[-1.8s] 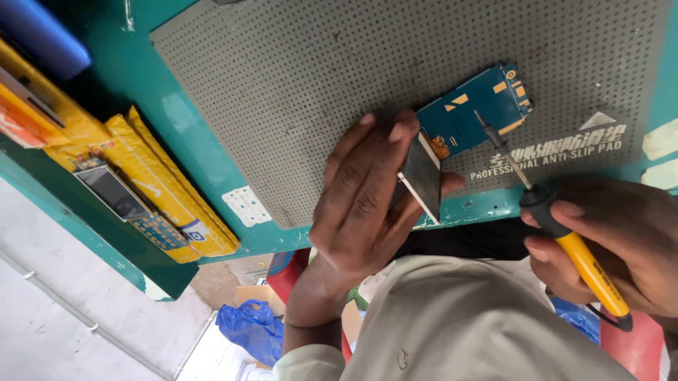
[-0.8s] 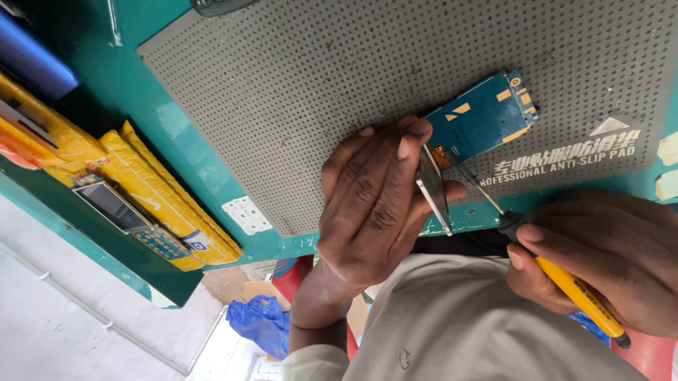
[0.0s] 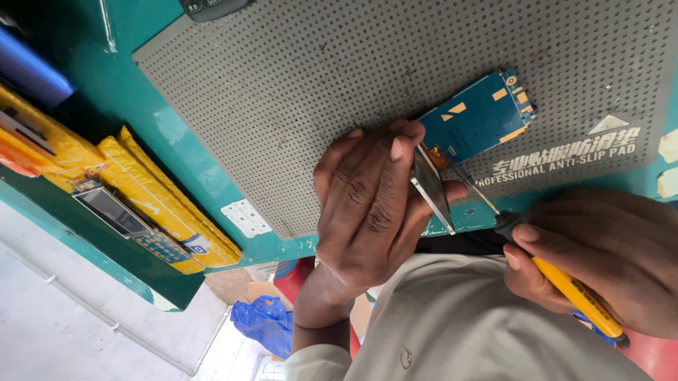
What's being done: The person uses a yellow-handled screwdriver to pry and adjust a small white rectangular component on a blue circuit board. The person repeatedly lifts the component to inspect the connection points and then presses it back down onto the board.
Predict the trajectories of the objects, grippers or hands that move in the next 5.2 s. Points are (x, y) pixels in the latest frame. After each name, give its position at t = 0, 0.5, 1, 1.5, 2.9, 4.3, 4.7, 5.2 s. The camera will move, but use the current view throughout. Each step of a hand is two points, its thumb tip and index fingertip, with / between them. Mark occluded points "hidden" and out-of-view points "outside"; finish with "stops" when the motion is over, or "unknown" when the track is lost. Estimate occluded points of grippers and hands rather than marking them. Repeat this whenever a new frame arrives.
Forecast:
left hand: (461, 189)/(397, 134) (460, 188)/(404, 135) (462, 188)/(410, 131) (462, 187)/(406, 133) (462, 198)/(407, 134) (467, 205)/(412, 139) stops

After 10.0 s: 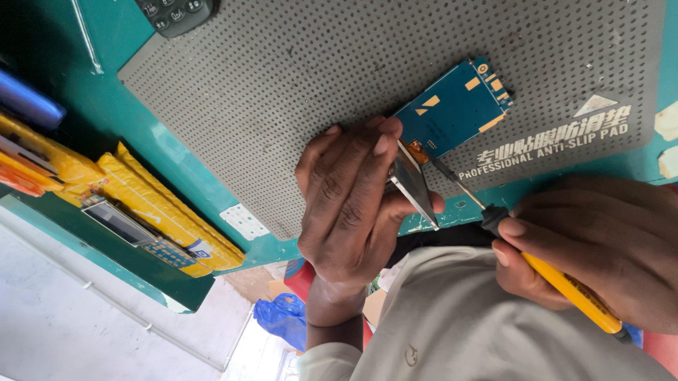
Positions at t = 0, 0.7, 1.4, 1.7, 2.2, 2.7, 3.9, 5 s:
small white-edged LCD screen with orange ribbon: (413, 183) (414, 186) (412, 186) (412, 187) (410, 186) (406, 184) (406, 183) (386, 178)
left hand: (444, 201)/(387, 136) (445, 199)/(389, 138) (445, 199)/(388, 139) (443, 202)/(387, 139) (444, 199)/(384, 140) (439, 201)/(379, 142) (432, 193)/(380, 136) (416, 195)/(397, 176)

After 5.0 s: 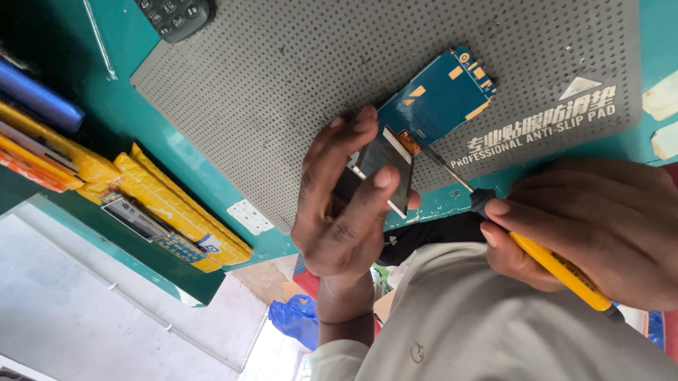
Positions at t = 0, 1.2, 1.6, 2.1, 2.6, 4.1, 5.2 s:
yellow-handled soldering iron (screwdriver-like tool): (509, 226) (513, 232) (504, 229) (501, 228) (505, 231) (510, 235) (538, 231)
small white-edged LCD screen with orange ribbon: (383, 169) (395, 174) (394, 174) (395, 174) (392, 173) (392, 170) (340, 178)
blue circuit board: (429, 106) (429, 106) (429, 106) (429, 106) (429, 106) (429, 106) (412, 121)
left hand: (415, 187)/(393, 165) (413, 181)/(386, 159) (417, 189)/(389, 160) (413, 185)/(386, 161) (414, 186)/(384, 158) (411, 179)/(381, 156) (366, 201)/(289, 159)
right hand: (496, 223)/(501, 200) (499, 231)/(502, 209) (493, 228)/(495, 208) (489, 227)/(490, 204) (493, 232)/(495, 208) (490, 228)/(499, 215) (524, 229)/(531, 211)

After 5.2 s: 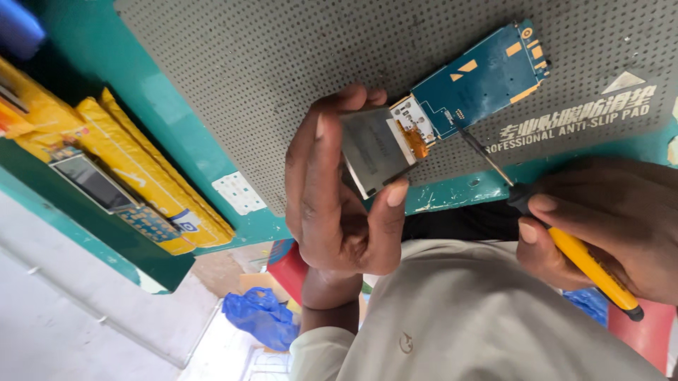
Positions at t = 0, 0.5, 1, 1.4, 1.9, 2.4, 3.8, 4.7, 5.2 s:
yellow-handled soldering iron (screwdriver-like tool): (546, 222) (557, 213) (565, 216) (561, 220) (557, 215) (562, 227) (556, 226) (622, 236) (613, 181)
small white-edged LCD screen with orange ribbon: (378, 149) (387, 147) (393, 140) (389, 138) (388, 138) (387, 142) (388, 148) (387, 141) (363, 159)
blue circuit board: (468, 90) (464, 90) (463, 95) (463, 95) (463, 95) (463, 95) (463, 95) (463, 95) (453, 118)
left hand: (398, 179)/(328, 120) (408, 170)/(349, 102) (412, 163)/(360, 93) (410, 160)/(359, 90) (409, 158)/(357, 91) (409, 162)/(357, 94) (410, 169)/(358, 100) (411, 159)/(353, 92) (375, 184)/(325, 112)
right hand: (529, 220)/(543, 202) (549, 211)/(555, 191) (555, 217)/(567, 196) (549, 217)/(566, 202) (543, 212)/(570, 204) (548, 226)/(571, 210) (541, 223)/(568, 212) (598, 244)/(615, 221) (570, 216)/(630, 176)

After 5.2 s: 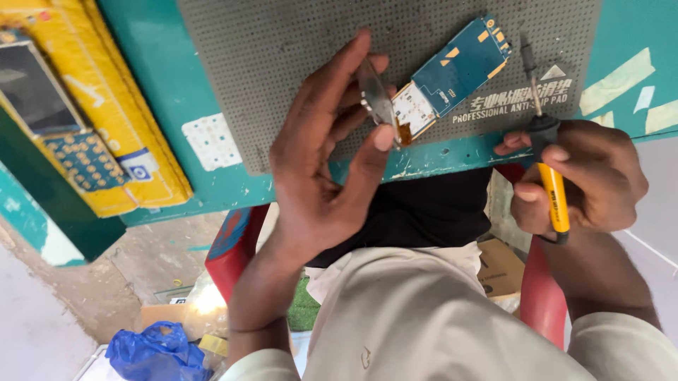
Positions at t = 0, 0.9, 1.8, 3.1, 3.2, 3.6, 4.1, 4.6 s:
yellow-handled soldering iron (screwdriver-like tool): (547, 150) (544, 184) (521, 186) stops
small white-edged LCD screen with orange ribbon: (379, 101) (405, 137) (411, 118) (410, 125) stops
blue circuit board: (449, 78) (460, 72) (453, 44) stops
left hand: (387, 126)/(350, 50) (387, 165)/(418, 82) (396, 149)/(431, 52) (397, 153)/(429, 60) stops
right hand: (518, 180)/(557, 147) (536, 196)/(565, 170) (509, 192)/(535, 178) (512, 196)/(536, 176) stops

